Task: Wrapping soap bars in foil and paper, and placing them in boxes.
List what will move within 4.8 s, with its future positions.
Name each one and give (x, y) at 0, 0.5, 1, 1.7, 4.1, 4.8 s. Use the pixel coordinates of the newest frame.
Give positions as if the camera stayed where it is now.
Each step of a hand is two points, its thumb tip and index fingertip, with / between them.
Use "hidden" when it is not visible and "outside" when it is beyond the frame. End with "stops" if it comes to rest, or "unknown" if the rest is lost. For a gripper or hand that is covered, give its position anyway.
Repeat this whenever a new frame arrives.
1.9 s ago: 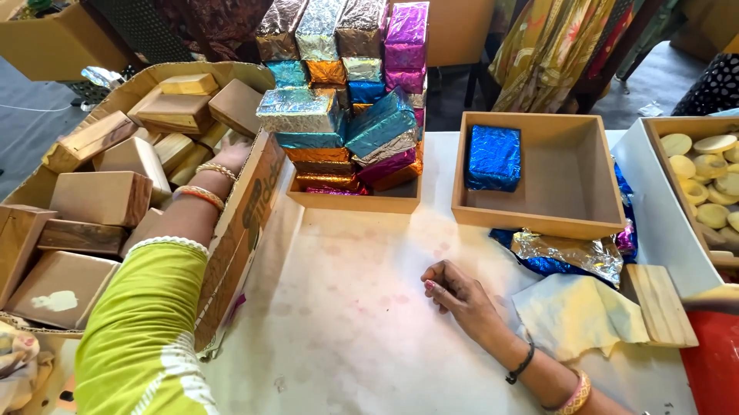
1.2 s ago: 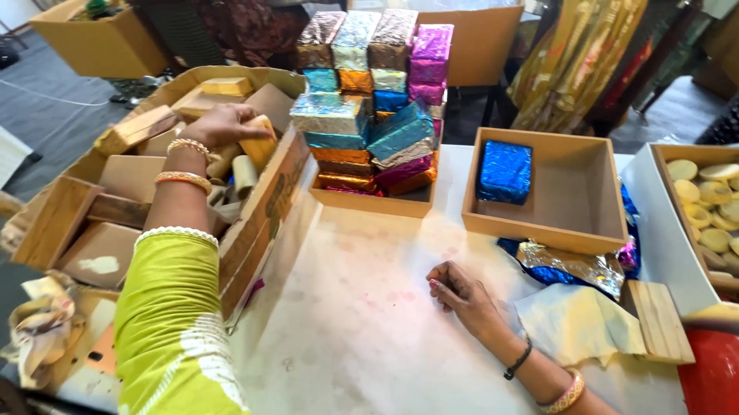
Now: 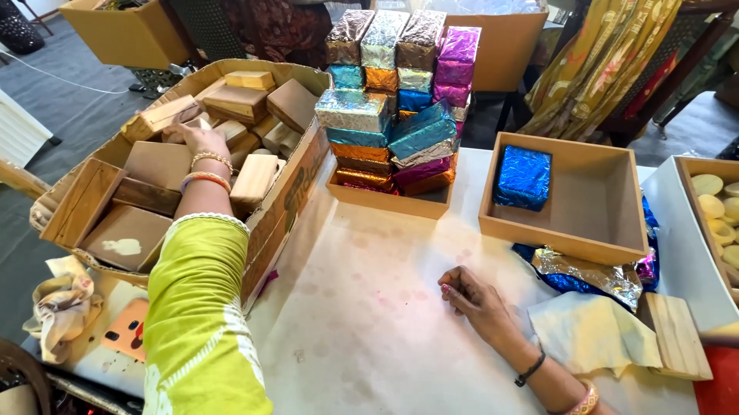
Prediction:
pale wooden case with swivel lid and two round holes: (674, 335) (674, 335) (674, 335) (674, 335) (674, 335) (656, 364)
white wrapping paper: (593, 334) (593, 334) (593, 334) (593, 334) outside (590, 401)
left hand: (208, 150)/(199, 141) (240, 155)/(222, 115) (237, 111)/(230, 113) (221, 146)/(192, 155) (295, 213)/(303, 202) (638, 376)/(696, 366)
right hand: (446, 289)/(444, 288) (446, 291)/(445, 290) (450, 292)/(449, 291) (451, 292)/(449, 291) (546, 354)/(571, 345) (530, 337)/(538, 308)

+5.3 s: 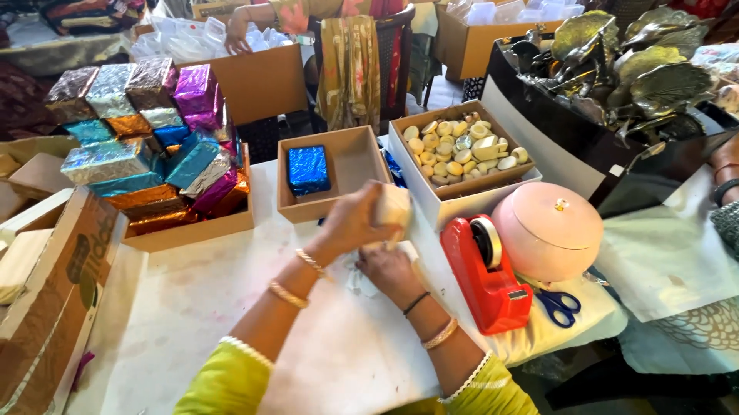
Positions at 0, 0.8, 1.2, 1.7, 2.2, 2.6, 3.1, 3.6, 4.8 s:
pale wooden case with swivel lid and two round holes: (391, 216) (284, 251) (276, 247) (277, 236) (302, 263) (269, 244) (265, 248) (285, 250) (277, 245)
white wrapping paper: (381, 267) (345, 259) (345, 259) (345, 259) (345, 259) (345, 259) (345, 259) (345, 259) (293, 248)
small round wooden cup: hidden hidden hidden hidden hidden (298, 260) (373, 204) (439, 168) hidden
left hand: (401, 230)/(386, 195) (277, 233)/(277, 225) (282, 238)/(274, 220) (281, 246)/(274, 229) (313, 250)/(297, 239) (267, 221)/(266, 222) (252, 225)/(243, 224) (263, 235)/(246, 228) (269, 230)/(257, 236)
right hand: (357, 266)/(365, 258) (378, 220)/(382, 213) (414, 229)/(415, 208) (416, 225)/(420, 209) (366, 230)/(370, 227) (296, 285)/(297, 250) (372, 208)/(379, 192) (416, 178)/(423, 153) (278, 284)/(258, 262)

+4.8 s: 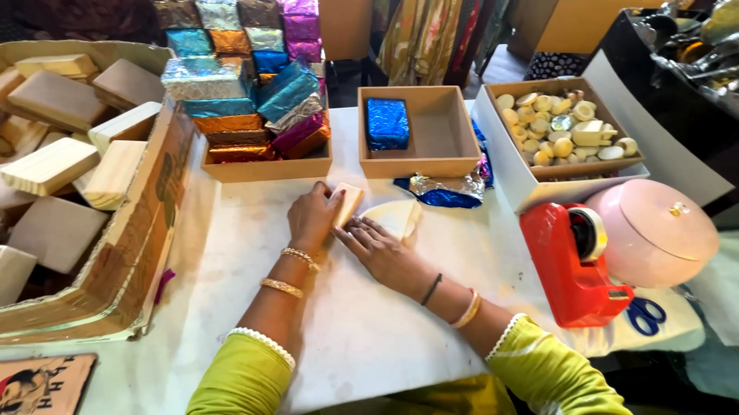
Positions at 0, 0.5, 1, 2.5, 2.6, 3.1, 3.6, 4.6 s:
pale wooden case with swivel lid and two round holes: (346, 209) (344, 214) (344, 210) (378, 240) (378, 242) (366, 241) (356, 233) (362, 230)
white wrapping paper: (393, 219) (405, 222) (403, 229) (426, 238) stops
small round wooden inserts: hidden hidden hidden hidden hidden (562, 131) (413, 170) (367, 226)
left hand: (344, 192)/(329, 196) (351, 198)/(329, 192) (347, 192)/(326, 187) (387, 269)/(394, 234) (384, 270)/(389, 231) (372, 253)/(368, 227) (357, 250)/(359, 207) (352, 251)/(348, 213)
right hand: (356, 252)/(340, 225) (355, 245)/(361, 229) (354, 250)/(357, 238) (540, 142)/(543, 131) (548, 150)/(546, 140) (545, 147)/(547, 141) (404, 175)/(407, 160) (376, 219)/(372, 208)

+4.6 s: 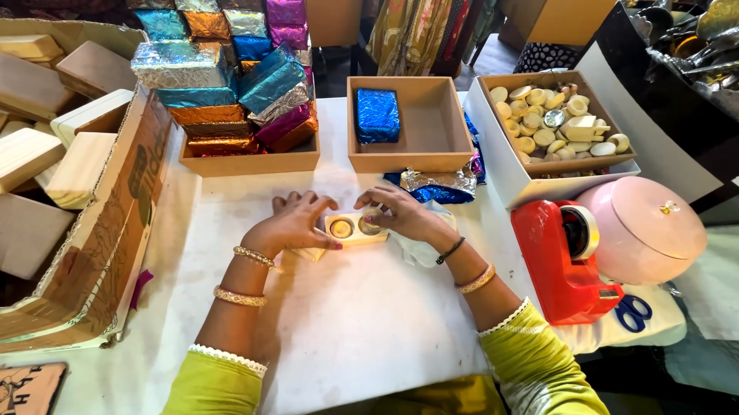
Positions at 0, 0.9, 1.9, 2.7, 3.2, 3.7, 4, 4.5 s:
pale wooden case with swivel lid and two round holes: (350, 229) (354, 227) (367, 222) (357, 209) stops
left hand: (339, 252)/(335, 211) (343, 229)/(336, 189) (357, 241)/(367, 199) (305, 274)/(291, 226) outside outside outside outside
right hand: (364, 219)/(360, 206) (383, 235)/(380, 214) (375, 247)/(366, 208) (375, 197)/(374, 197) (401, 171)/(396, 184) (323, 235)/(320, 232) outside outside

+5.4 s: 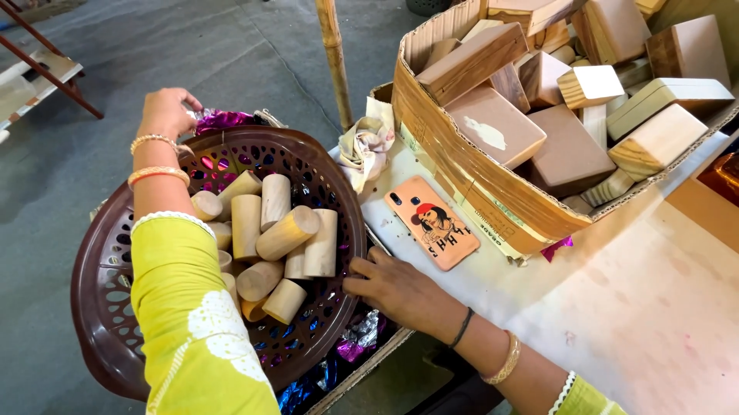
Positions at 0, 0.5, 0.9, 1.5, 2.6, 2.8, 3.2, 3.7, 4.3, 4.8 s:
magenta and silver foil sheet: (219, 120) (231, 122) (212, 107) (158, 93) (709, 316) outside outside outside outside outside
brown plastic basket of wooden cylinders: (219, 265) (213, 271) (214, 274) (211, 281) (335, 268) (335, 268) hidden hidden hidden hidden
left hand: (200, 123)/(200, 107) (222, 122)/(216, 121) (185, 100)/(188, 102) (120, 95)/(127, 96) (726, 273)/(695, 265) outside outside outside outside outside
right hand: (366, 302)/(352, 292) (364, 305)/(352, 294) (366, 307)/(352, 297) (365, 308)/(352, 298) outside outside outside outside outside outside

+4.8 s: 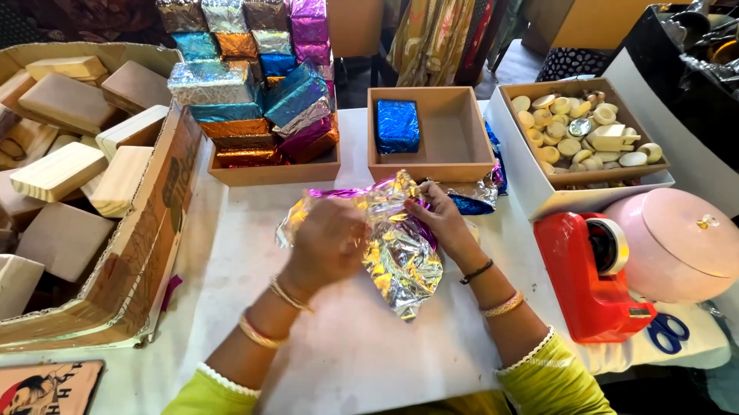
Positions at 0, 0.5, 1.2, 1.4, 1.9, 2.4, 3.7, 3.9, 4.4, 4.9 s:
pale wooden case with swivel lid and two round holes: hidden hidden hidden hidden hidden hidden (590, 113) (580, 125) (597, 110) (580, 118)
magenta and silver foil sheet: (375, 240) (367, 252) (360, 253) (356, 250) (356, 242) (335, 223) (333, 221) (338, 227) (324, 226) (329, 230)
left hand: (362, 230)/(360, 221) (382, 265)/(377, 221) (398, 275)/(393, 222) (397, 268)/(377, 212) (390, 257)/(362, 208) (361, 225)/(338, 192) (367, 234)/(348, 205) stops
right hand: (409, 201)/(414, 195) (413, 210)/(420, 196) (424, 194)/(419, 184) (396, 236)/(406, 182) (410, 205)/(426, 178) (398, 239)/(398, 201) (602, 120)/(607, 113) (597, 133)/(597, 132) (635, 131)/(593, 122) (606, 147)/(583, 120)

